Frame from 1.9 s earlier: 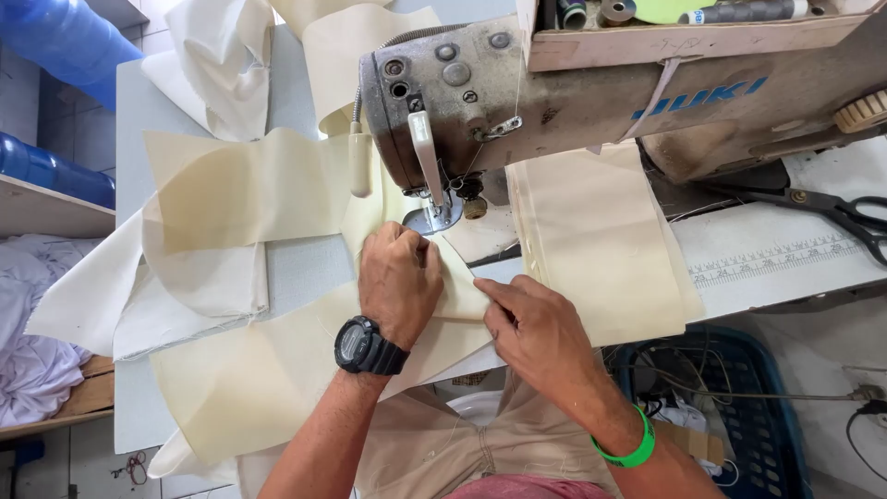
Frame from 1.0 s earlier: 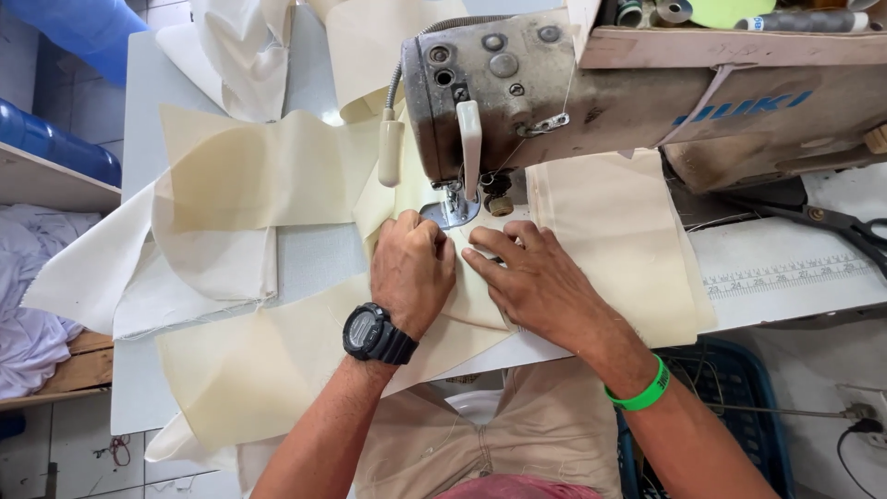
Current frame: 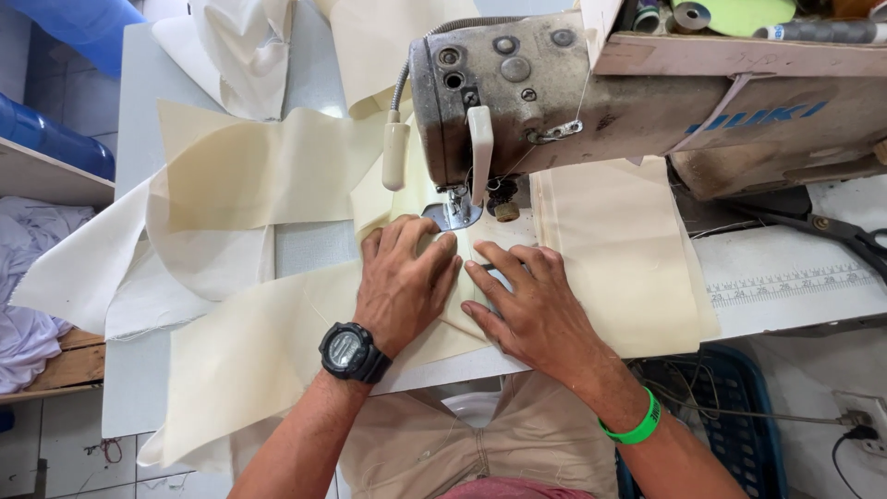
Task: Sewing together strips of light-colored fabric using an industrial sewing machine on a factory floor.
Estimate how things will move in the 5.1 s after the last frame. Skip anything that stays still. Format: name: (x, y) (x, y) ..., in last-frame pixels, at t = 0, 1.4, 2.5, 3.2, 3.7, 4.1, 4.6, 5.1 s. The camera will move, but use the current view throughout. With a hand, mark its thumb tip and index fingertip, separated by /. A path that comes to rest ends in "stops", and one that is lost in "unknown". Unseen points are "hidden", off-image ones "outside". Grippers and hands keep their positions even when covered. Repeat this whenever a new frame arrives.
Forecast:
long joined cream fabric strip: (322, 316) (316, 319) (313, 316) (314, 315) (319, 314) (319, 314) (309, 312) (299, 296)
left hand: (455, 257)/(454, 239) (460, 253)/(453, 242) (455, 252)/(452, 242) (436, 242)/(451, 242) (432, 242)/(450, 241) (436, 243)/(454, 241) (464, 253)/(455, 225) (455, 238)/(450, 208)
right hand: (468, 305)/(466, 263) (484, 299)/(494, 315) (481, 286)/(477, 278) (479, 283)/(473, 273) (481, 282)/(472, 272) (482, 281)/(474, 275) (474, 298)/(467, 275) (464, 283)/(459, 253)

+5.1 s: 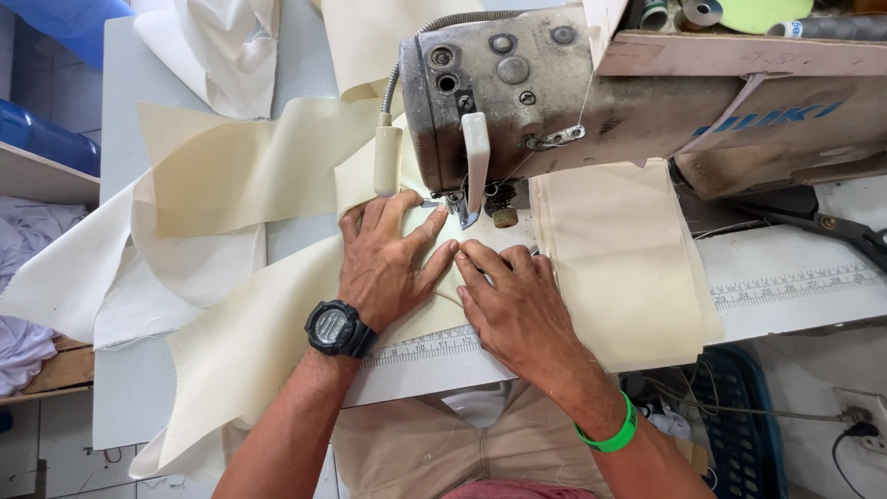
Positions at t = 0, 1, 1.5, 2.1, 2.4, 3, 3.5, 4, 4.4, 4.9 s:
long joined cream fabric strip: (291, 305) (284, 303) (286, 300) (286, 290) (333, 252) (306, 275) (308, 266) (322, 271) stops
left hand: (452, 243)/(446, 212) (460, 263)/(440, 218) (462, 262)/(441, 213) (391, 266)/(361, 230) (407, 297)/(360, 256) (420, 281)/(440, 266) (429, 304)/(433, 297) (446, 308)/(444, 305) stops
right hand: (461, 290)/(456, 258) (700, 217)/(789, 192) (681, 247)/(753, 206) (468, 320)/(497, 293) (457, 306)/(478, 253) (473, 290)/(472, 293) (461, 326)/(459, 311) (466, 342)/(460, 316) (465, 348)/(460, 319) (466, 348)/(466, 322)

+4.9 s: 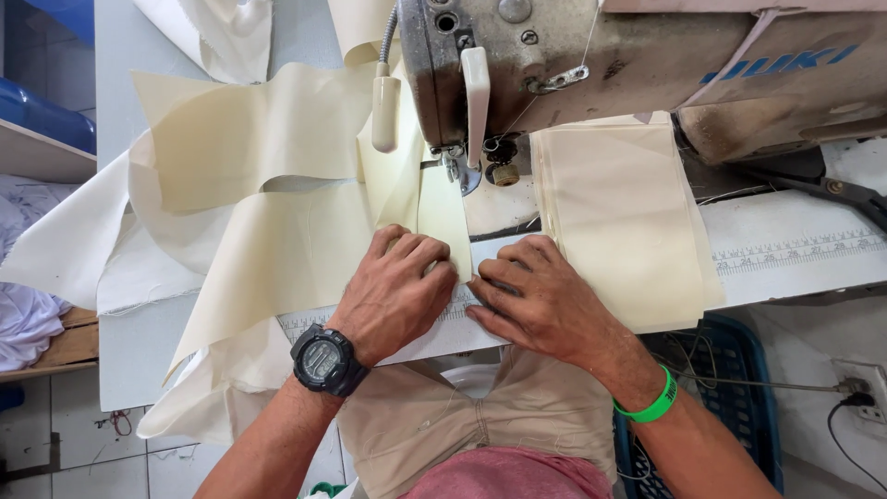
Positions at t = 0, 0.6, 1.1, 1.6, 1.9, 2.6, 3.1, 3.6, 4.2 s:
long joined cream fabric strip: (326, 236) (327, 236) (323, 237) (321, 235) (319, 233) (319, 228) (319, 227) (320, 201) (317, 189)
left hand: (452, 277)/(448, 275) (450, 276)/(457, 273) (453, 272)/(455, 270) (461, 268)/(460, 264) (460, 259)/(460, 249) (458, 274)/(462, 254) (455, 268)/(460, 248) (453, 238)/(456, 223) (448, 225)/(452, 208)
right hand: (467, 311)/(468, 286) (470, 308)/(471, 278) (474, 305)/(477, 287) (475, 307)/(474, 285) (471, 307)/(470, 281) (475, 302)/(470, 280) (475, 301)/(469, 274) (468, 278)/(463, 243) (458, 257)/(454, 210)

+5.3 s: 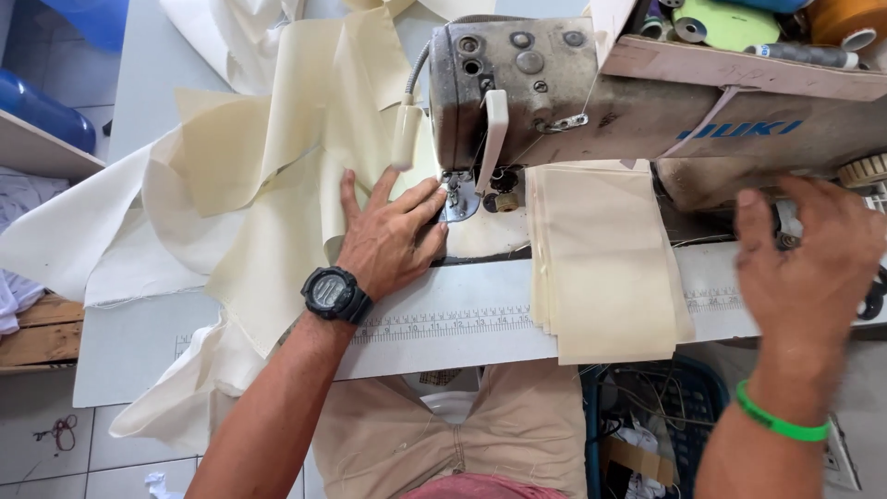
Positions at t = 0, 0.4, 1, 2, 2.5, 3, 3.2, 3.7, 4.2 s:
long joined cream fabric strip: (308, 194) (303, 197) (294, 194) (313, 190) (290, 134) (386, 94) (397, 24) (371, 98) (371, 98)
rectangular cream fabric strip: (607, 261) (607, 261) (607, 261) (607, 261) (607, 261) (607, 261) (607, 261) (607, 261) (634, 246)
left hand: (439, 224)/(443, 193) (441, 225)/(444, 193) (443, 229)/(444, 196) (232, 244)/(217, 250) (118, 29)/(137, 36) (344, 78)/(345, 95) (319, 63)/outside (417, 300)/(413, 261) (442, 332)/(444, 299)
right hand: (748, 191)/(778, 181) (694, 229)/(728, 233) (720, 230)/(786, 197) (664, 282)/(681, 264) (662, 291)/(683, 268) (673, 297)/(693, 278) (681, 293)/(706, 278) (684, 305)/(682, 310) (672, 229)/(679, 218)

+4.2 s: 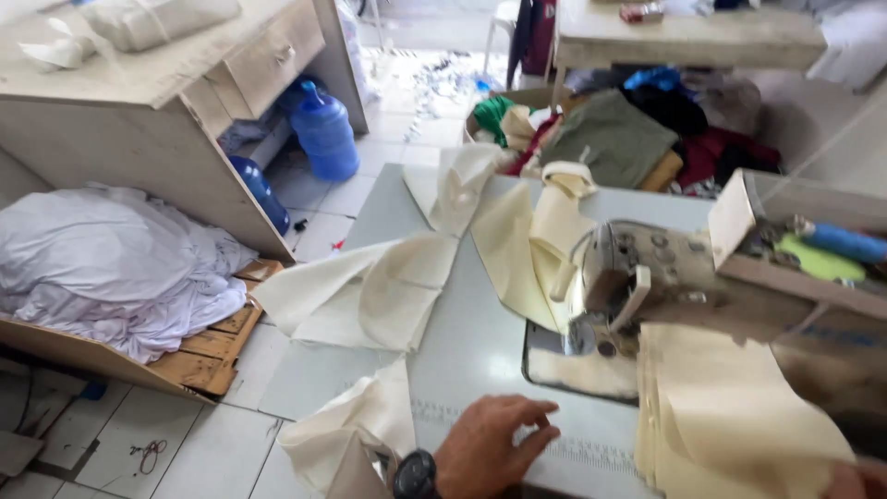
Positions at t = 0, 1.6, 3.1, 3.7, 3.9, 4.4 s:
rectangular cream fabric strip: (741, 423) (626, 431) (504, 380) (486, 375) stops
left hand: (559, 432)/(562, 407) (476, 377)/(469, 375) (423, 340)/(416, 309) (368, 344)/(369, 347) (360, 359)/(353, 359) (531, 433)/(533, 399)
right hand: (784, 417)/(792, 409) (782, 430)/(787, 385) (762, 494)/(784, 485) (572, 464)/(572, 443) (578, 464)/(579, 441) outside

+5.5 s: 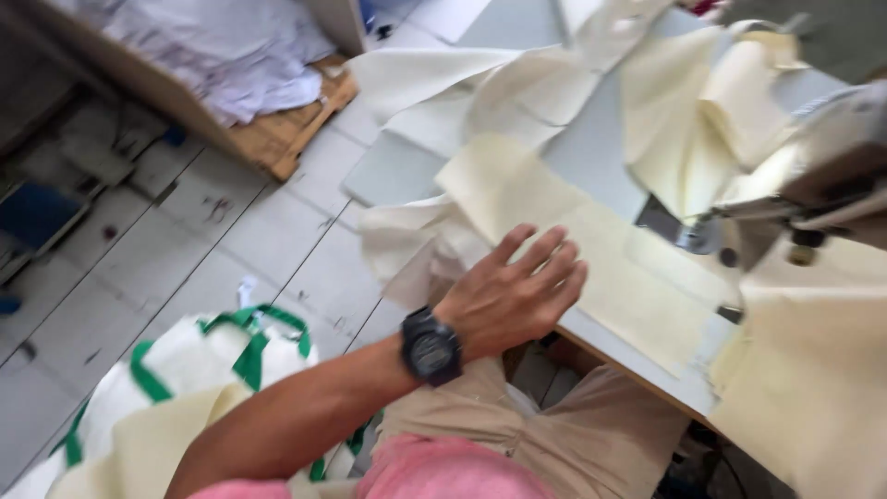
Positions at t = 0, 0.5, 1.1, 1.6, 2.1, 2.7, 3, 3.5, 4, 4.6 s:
rectangular cream fabric strip: (582, 249) (582, 249) (582, 249) (573, 247) (565, 246) (585, 242) (561, 216) (554, 211) (556, 213) (547, 204)
rectangular cream fabric strip: hidden (702, 483) (549, 253) (543, 253) (536, 254) (547, 254) (525, 223) (523, 216) (522, 216) (513, 210)
left hand: (567, 292)/(584, 277) (614, 432)/(610, 411) (625, 258)/(652, 227) (664, 266)/(666, 264) (660, 265)/(661, 263) (686, 296)/(684, 271) (663, 260)/(665, 234) (651, 248)/(651, 223) (651, 254)/(652, 227) (649, 261)/(647, 222)

